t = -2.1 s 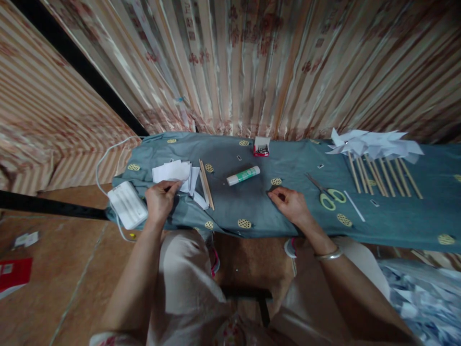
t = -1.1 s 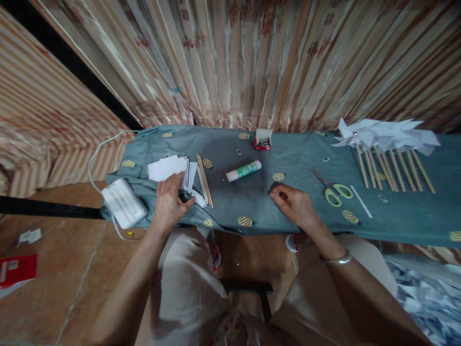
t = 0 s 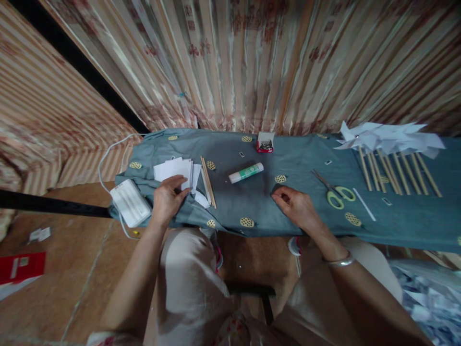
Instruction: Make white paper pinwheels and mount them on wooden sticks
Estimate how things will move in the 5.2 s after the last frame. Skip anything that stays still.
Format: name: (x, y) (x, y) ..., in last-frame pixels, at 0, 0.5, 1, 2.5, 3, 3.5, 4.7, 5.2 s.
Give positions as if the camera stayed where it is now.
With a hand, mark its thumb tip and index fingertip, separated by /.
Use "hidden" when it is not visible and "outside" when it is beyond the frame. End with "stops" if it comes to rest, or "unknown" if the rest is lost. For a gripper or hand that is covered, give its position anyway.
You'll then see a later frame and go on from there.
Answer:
white paper square: hidden hidden hidden (209, 158) (281, 193) (283, 196) (280, 193) (279, 193)
left hand: (188, 187)/(187, 181) (194, 191)/(198, 188) (178, 219)/(186, 238) (199, 177)/(202, 175) (284, 215)/(287, 213) (285, 217)/(289, 212) (281, 228)/(289, 210) (282, 229)/(289, 210)
right hand: (274, 195)/(274, 199) (274, 196)/(273, 199) (274, 196)/(273, 199) (275, 196)/(273, 197) (318, 187)/(312, 185) (302, 203)/(295, 196) (291, 195)/(288, 197) (290, 192)/(289, 195)

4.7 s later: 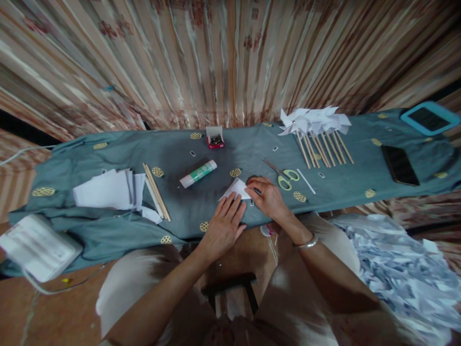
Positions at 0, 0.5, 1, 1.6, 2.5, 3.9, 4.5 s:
white paper square: (236, 189) (236, 190) (236, 189) (236, 189) (239, 190) (244, 196) (247, 200)
left hand: (243, 224)/(247, 205) (244, 225)/(247, 205) (244, 225)/(246, 205) (244, 225)/(246, 204) (233, 226)/(233, 206) (227, 199)/(239, 197) (240, 214)/(241, 211)
right hand: (246, 189)/(244, 192) (245, 187)/(245, 189) (245, 186)/(246, 189) (245, 185)/(246, 189) (259, 193)/(257, 184) (258, 200)/(251, 197) (263, 206)/(258, 207)

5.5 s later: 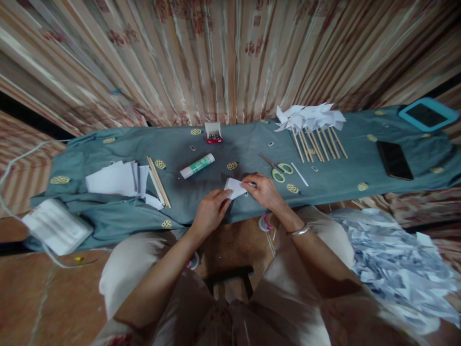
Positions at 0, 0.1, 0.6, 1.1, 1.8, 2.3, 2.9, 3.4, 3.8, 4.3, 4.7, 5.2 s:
white paper square: (235, 188) (234, 189) (234, 188) (234, 188) (232, 186) (232, 187) (232, 186) (235, 187) (233, 189) (228, 191) (230, 172) (237, 174)
left hand: (229, 200)/(233, 192) (229, 199)/(232, 193) (226, 197)/(230, 193) (226, 197)/(230, 193) (245, 217)/(244, 196) (245, 218)/(243, 195) (244, 217)/(243, 194) (239, 217)/(240, 197) (221, 226)/(221, 206) (221, 227)/(221, 208) (220, 181)/(212, 170) (239, 178)/(232, 184)
right hand: (242, 185)/(239, 186) (241, 185)/(240, 187) (241, 185)/(241, 185) (241, 184)/(241, 185) (241, 183)/(241, 185) (241, 183)/(241, 185) (241, 183)/(240, 182) (247, 185)/(249, 174) (258, 184)/(255, 177) (238, 187)/(234, 184) (245, 178)/(239, 175) (257, 175)/(250, 171)

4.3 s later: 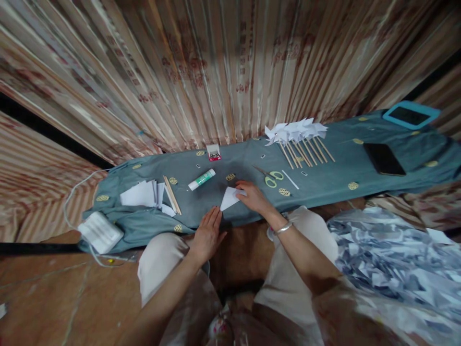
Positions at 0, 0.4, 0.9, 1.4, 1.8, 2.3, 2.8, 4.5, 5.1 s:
white paper square: (230, 198) (229, 182) (234, 182) (237, 185) (235, 184) (232, 180) (240, 184) (241, 186) (230, 174)
green-handled scissors: (269, 176) (269, 176) (269, 176) (269, 176) (269, 176) (269, 176) (269, 176) (268, 177) (249, 179)
left hand: (224, 229)/(224, 212) (219, 188)/(214, 181) (233, 184)/(230, 190) (233, 185)/(230, 192) (231, 182)/(229, 187) (223, 174)/(222, 184) (235, 191)/(232, 197) (238, 189)/(235, 197) (231, 182)/(229, 183)
right hand: (237, 194)/(233, 191) (240, 185)/(236, 183) (249, 181)/(243, 178) (243, 176)/(245, 179) (246, 175)/(247, 179) (244, 173)/(247, 180) (246, 166)/(250, 176) (269, 181)/(271, 176) (244, 184)/(247, 179)

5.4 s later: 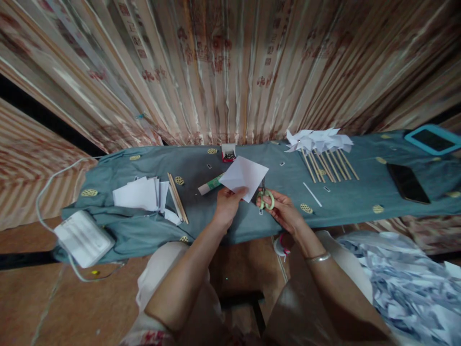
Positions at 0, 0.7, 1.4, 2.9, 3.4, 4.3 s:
white paper square: (244, 178) (256, 183) (256, 182) (254, 186) (255, 185) (234, 172)
green-handled scissors: (264, 194) (281, 191) (281, 190) (275, 194) (275, 194) (265, 207)
left hand: (250, 189)/(245, 187) (265, 198)/(258, 192) (266, 193)/(257, 189) (262, 197)/(254, 193) (261, 198)/(255, 194) (242, 184)/(236, 180)
right hand: (263, 198)/(260, 192) (264, 196)/(268, 194) (264, 194)/(267, 192) (260, 198)/(266, 197) (259, 199)/(263, 196) (263, 212)/(253, 209)

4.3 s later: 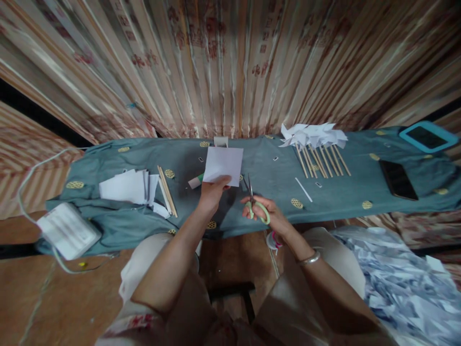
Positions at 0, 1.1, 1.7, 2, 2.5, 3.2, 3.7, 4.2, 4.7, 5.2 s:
white paper square: (223, 166) (231, 170) (231, 171) (231, 171) (231, 171) (232, 171) (231, 170) (234, 172) stops
left hand: (231, 178)/(226, 175) (238, 182)/(233, 180) (238, 182)/(233, 180) (239, 182)/(233, 181) (238, 183)/(232, 180) (238, 183)/(233, 181) (236, 181)/(230, 179) (238, 182)/(231, 181) (239, 184)/(234, 184) (239, 184)/(235, 184)
right hand: (250, 207)/(242, 204) (244, 215)/(239, 211) stops

